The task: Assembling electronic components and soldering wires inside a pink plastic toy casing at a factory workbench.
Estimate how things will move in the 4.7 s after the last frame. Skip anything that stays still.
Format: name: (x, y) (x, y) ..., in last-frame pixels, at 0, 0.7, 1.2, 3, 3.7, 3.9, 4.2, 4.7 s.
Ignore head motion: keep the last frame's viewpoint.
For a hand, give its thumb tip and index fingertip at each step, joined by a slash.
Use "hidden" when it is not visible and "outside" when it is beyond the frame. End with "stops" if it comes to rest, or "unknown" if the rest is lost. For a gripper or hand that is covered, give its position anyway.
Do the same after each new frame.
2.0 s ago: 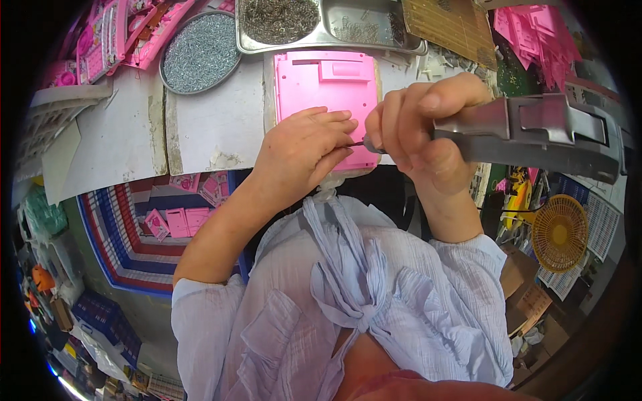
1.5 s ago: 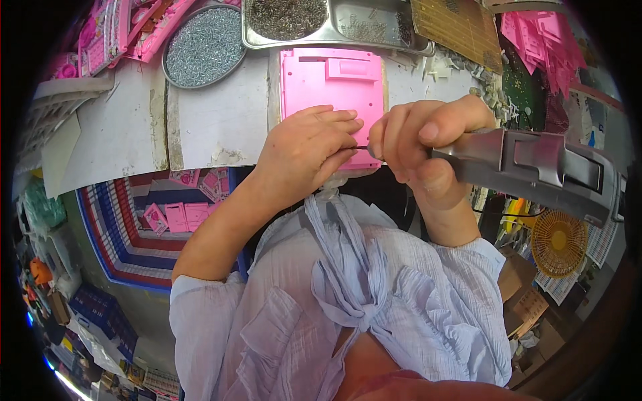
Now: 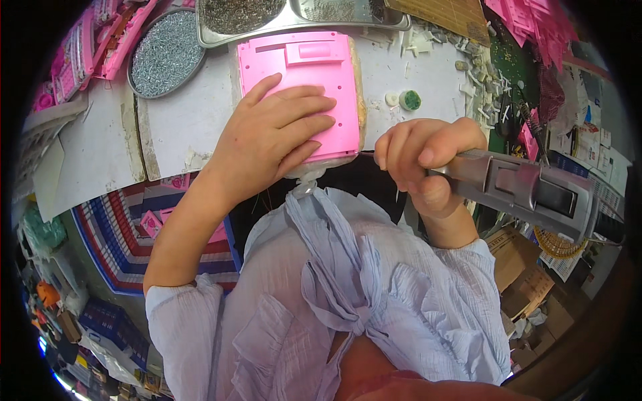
grey electric screwdriver: (507, 186) (469, 190) (475, 84) (505, 90) (558, 86) outside outside outside
left hand: (310, 143)/(326, 118) (314, 144)/(326, 116) (311, 148)/(320, 121) (303, 137)/(295, 132) (316, 124)/(312, 122) (287, 114)/(278, 116) (288, 117)/(279, 120) (286, 110)/(275, 103)
right hand: (403, 197)/(425, 157) (351, 167)/(381, 143) (351, 110)/(368, 73) (411, 128)/(403, 59) (510, 98)/(508, 43) outside outside (396, 40)/outside

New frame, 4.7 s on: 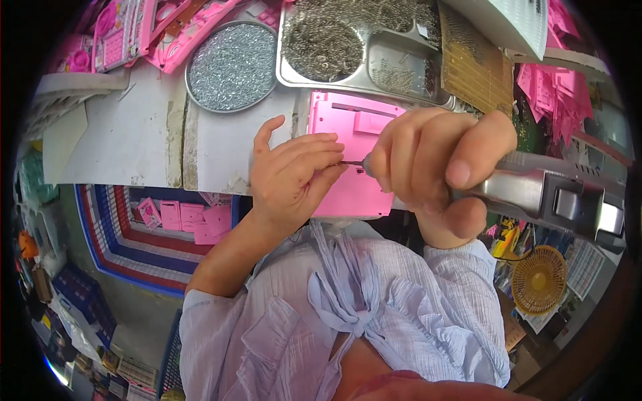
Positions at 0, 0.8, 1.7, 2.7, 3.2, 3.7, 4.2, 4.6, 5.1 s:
grey electric screwdriver: (522, 188) (469, 55) (432, 95) (445, 218) (410, 244) (426, 290) (395, 289) (542, 217) (519, 159)
left hand: (341, 167)/(336, 161) (318, 167)/(307, 164) (327, 185)/(320, 183) (236, 72)/(228, 69) (288, 162)/(276, 162) (308, 199)/(305, 194) (271, 196)/(288, 172) (354, 181)/(368, 166) (345, 181)/(361, 166)
right hand: (483, 253)/(461, 168) (386, 54)/(379, 35) (315, 130)/(340, 96) (351, 228)/(352, 175) (296, 227)/(317, 211) (326, 285)/(348, 241) (290, 263)/(315, 250) (479, 175)/(494, 164) (443, 140)/(452, 135)

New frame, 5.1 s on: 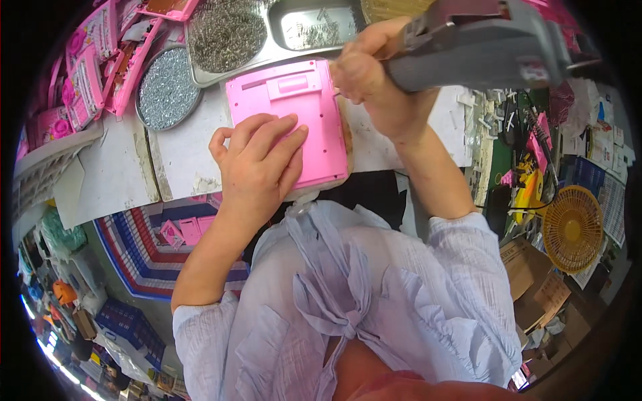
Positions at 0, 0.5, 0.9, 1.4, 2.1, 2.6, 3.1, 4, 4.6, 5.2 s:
grey electric screwdriver: (463, 52) (520, 134) (536, 117) (493, 26) outside hidden hidden hidden hidden hidden
closed pink toy casing: (288, 124) (288, 132) (199, 220) hidden hidden hidden hidden hidden hidden hidden
open pink toy casing with circuit board: hidden hidden hidden hidden hidden (271, 144) (284, 125) (287, 126) (288, 125) (296, 124)
left hand: (294, 155)/(301, 134) (291, 107)/(279, 82) (192, 241)/(191, 241) (127, 159)/(126, 165) unknown
right hand: (344, 68)/(354, 59) (413, 130)/(413, 89) (542, 121)/(512, 56) (416, 42)/outside (397, 23)/outside (310, 71)/(263, 97) (340, 123)/(323, 81) (342, 206)/(325, 179) (317, 182)/(306, 164) (276, 203)/(274, 193)

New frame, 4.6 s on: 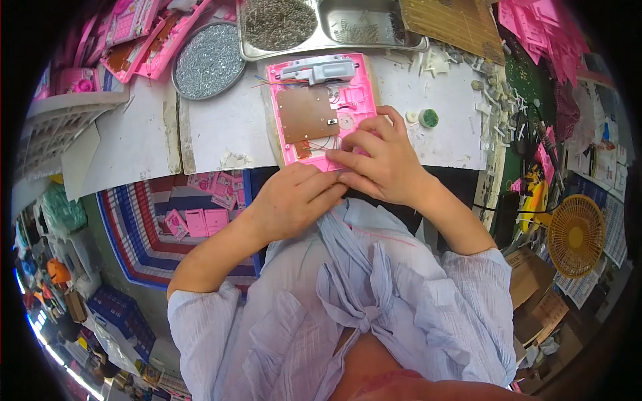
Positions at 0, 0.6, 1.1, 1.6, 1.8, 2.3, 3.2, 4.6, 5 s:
open pink toy casing with circuit board: (323, 113) (328, 115) (317, 121) (322, 130) (323, 125) (320, 119) stops
small round black speaker: hidden hidden hidden hidden hidden (357, 135) (341, 143) (349, 147) (349, 147)
left hand: (332, 199)/(339, 186) (300, 220)/(299, 207) (297, 188)/(293, 180) (299, 195)/(295, 183) (299, 192)/(294, 180) (297, 187)/(293, 176) (297, 188)/(294, 174) (335, 40)/(330, 33) (358, 14)/(357, 11)
right hand: (349, 167)/(340, 148) (303, 187)/(305, 175) outside outside outside (374, 138)/(369, 125) (352, 151)/(347, 137) (424, 77)/(418, 64) (437, 74)/(439, 64)

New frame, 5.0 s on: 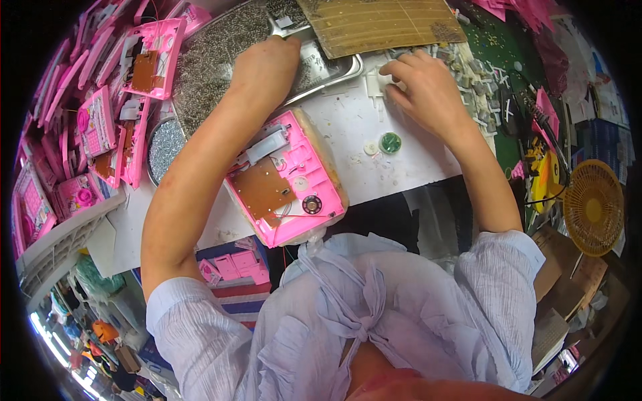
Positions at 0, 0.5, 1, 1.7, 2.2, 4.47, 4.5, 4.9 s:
white plastic latch: (387, 78) (399, 81) (321, 206) (382, 190) (378, 168) hidden hidden (309, 181)
small metal spring: hidden hidden (311, 212) (356, 189) (351, 164) hidden hidden hidden
small silver motor: hidden hidden hidden hidden hidden (361, 199) (363, 199) (402, 180)
left hand: (284, 55)/(285, 50) (277, 194)/(279, 185) (293, 215)/(307, 203) (307, 157)/(297, 152) (308, 171)/(304, 162) (354, 209)/(333, 206) (361, 213)/(340, 207) (312, 10)/(311, 5)
right hand: (390, 85)/(388, 73) (382, 93)/(383, 71) (330, 208)/(323, 196) (386, 196)/(370, 177) (382, 179)/(376, 157) (374, 205)/(364, 188) (380, 209)/(368, 192) (409, 196)/(392, 166)

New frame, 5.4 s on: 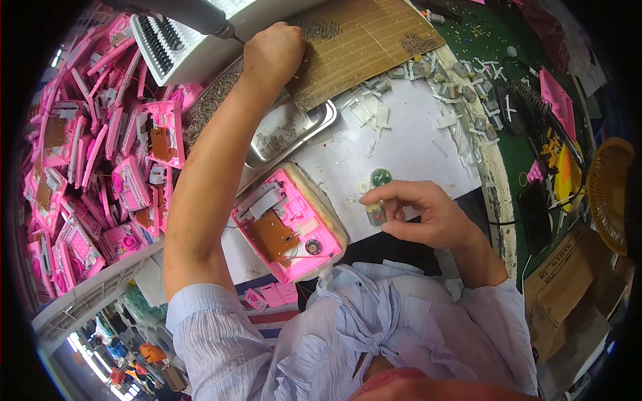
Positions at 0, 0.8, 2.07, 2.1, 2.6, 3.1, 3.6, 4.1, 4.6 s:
small silver motor: (375, 213) (396, 164) (303, 240) (303, 238) (307, 243) (308, 259) (315, 254) (315, 199) (303, 200)
left hand: (296, 42)/(291, 41) (314, 43)/(311, 44) (302, 257)/(298, 245) (304, 257)/(298, 244) (306, 259)/(288, 243) (303, 263)/(291, 258) (307, 263)/(290, 258) (306, 240)/(301, 233) (259, 229)/(248, 226)
right hand: (386, 230)/(364, 203) (404, 178)/(389, 155) (312, 257)/(292, 228) (311, 256)/(292, 227) (314, 259)/(296, 233) (322, 263)/(303, 261) (330, 256)/(310, 255) (326, 207)/(311, 191) (312, 201)/(301, 191)

